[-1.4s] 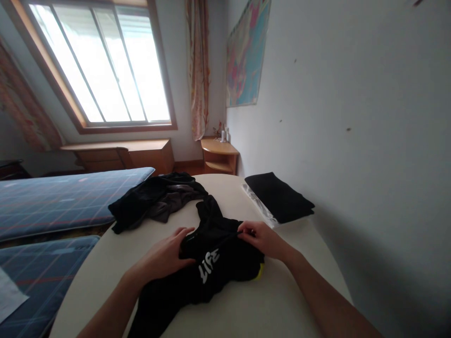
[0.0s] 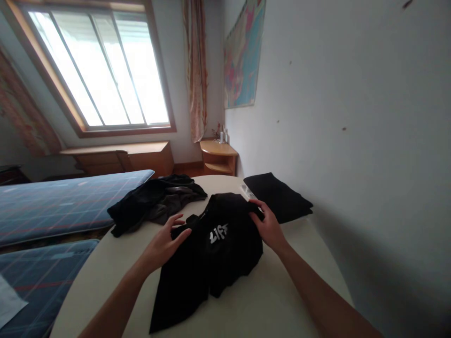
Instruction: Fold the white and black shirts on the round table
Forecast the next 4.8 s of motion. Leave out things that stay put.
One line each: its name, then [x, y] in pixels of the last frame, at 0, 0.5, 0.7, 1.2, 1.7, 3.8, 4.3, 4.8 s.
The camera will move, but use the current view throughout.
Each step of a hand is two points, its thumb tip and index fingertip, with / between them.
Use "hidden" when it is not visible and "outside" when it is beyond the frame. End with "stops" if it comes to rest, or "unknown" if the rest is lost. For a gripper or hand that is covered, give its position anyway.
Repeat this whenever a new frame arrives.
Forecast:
black T-shirt with white LIFE print: [213, 249] [210, 240] [211, 240] [212, 235] [214, 223] [210, 220] [210, 228] [211, 227]
left hand: [188, 228]/[184, 215] [164, 216]/[160, 212] [175, 221]/[172, 215] [190, 243]/[199, 243] [188, 230]/[181, 211] [161, 216]/[154, 207] [170, 229]/[163, 211] [168, 229]/[165, 218]
right hand: [251, 210]/[250, 202] [252, 218]/[248, 208] [248, 218]/[248, 202] [252, 234]/[246, 235] [252, 220]/[252, 204] [267, 207]/[265, 202] [264, 215]/[259, 202] [269, 216]/[263, 211]

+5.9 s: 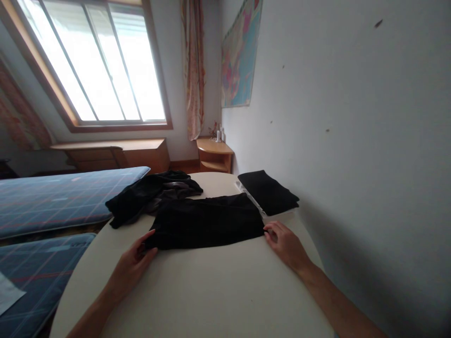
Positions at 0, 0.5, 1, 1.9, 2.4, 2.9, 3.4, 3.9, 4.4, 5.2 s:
black T-shirt with white LIFE print: [208, 223] [209, 221] [209, 225] [212, 252] [215, 268] [216, 270] [217, 269] stops
left hand: [157, 248]/[153, 230] [154, 246]/[152, 230] [153, 252]/[153, 237] [120, 307]/[147, 286] unknown
right hand: [267, 232]/[263, 230] [270, 229]/[267, 228] [273, 231]/[266, 227] [300, 262]/[290, 259] [298, 316]/[293, 314] [292, 293]/[295, 304] [286, 266]/[287, 270] [286, 258]/[288, 265] [289, 254]/[290, 259] [267, 307]/[253, 279]

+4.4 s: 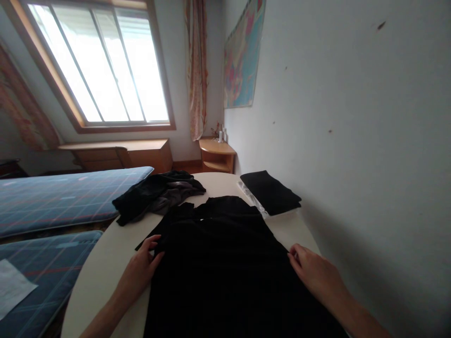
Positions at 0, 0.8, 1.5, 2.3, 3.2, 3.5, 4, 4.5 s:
black T-shirt with white LIFE print: [220, 265] [220, 264] [218, 261] [216, 247] [217, 239] stops
left hand: [162, 250]/[159, 238] [183, 300]/[186, 303] [172, 218]/[173, 217] [171, 200]/[170, 200] [171, 196]/[168, 188] [167, 198]/[165, 196] [160, 188]/[158, 189] [174, 219]/[171, 212]
right hand: [292, 254]/[292, 259] [270, 304]/[255, 276] [258, 230]/[256, 231] [242, 190]/[243, 189] [241, 187]/[250, 173] [250, 188]/[248, 173] [246, 201]/[244, 194] [261, 179]/[263, 176]

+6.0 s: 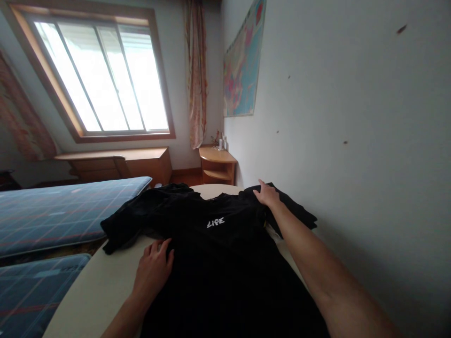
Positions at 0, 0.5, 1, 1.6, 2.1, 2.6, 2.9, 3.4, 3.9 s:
black T-shirt with white LIFE print: [221, 265] [221, 260] [221, 266] [221, 271] [219, 272] [219, 273] [219, 273] [220, 273] [221, 277]
left hand: [169, 250]/[169, 239] [170, 250]/[169, 240] [164, 250]/[165, 242] [162, 261]/[160, 266] [156, 255]/[158, 256] [169, 266]/[169, 263] [167, 264]/[167, 266] [181, 285]/[181, 278] [176, 312]/[181, 306]
right hand: [255, 190]/[260, 182] [265, 183]/[266, 184] [250, 208]/[249, 207] [268, 245]/[269, 247] [261, 251]/[255, 245] [257, 270]/[260, 264] [257, 269]/[262, 268] [250, 272]/[252, 272] outside/[271, 322]

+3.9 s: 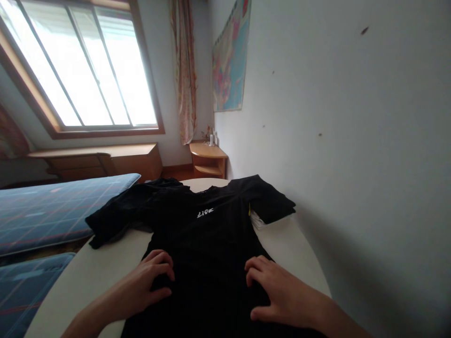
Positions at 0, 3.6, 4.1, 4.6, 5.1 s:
black T-shirt with white LIFE print: [207, 258] [208, 279] [208, 279] [206, 283] [206, 278]
right hand: [257, 324]/[250, 291] outside outside outside [281, 280]/[284, 285]

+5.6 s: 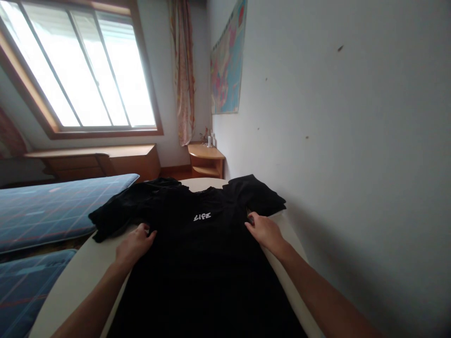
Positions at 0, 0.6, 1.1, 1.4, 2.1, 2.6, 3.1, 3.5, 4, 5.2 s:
right hand: [249, 224]/[250, 220] [243, 223]/[239, 222] [245, 227]/[248, 230] [249, 224]/[250, 228] [255, 224]/[253, 220] [248, 233]/[251, 223] [252, 227]/[255, 225] [254, 223]/[258, 220] [253, 231]/[255, 223] [269, 258]/[268, 246]

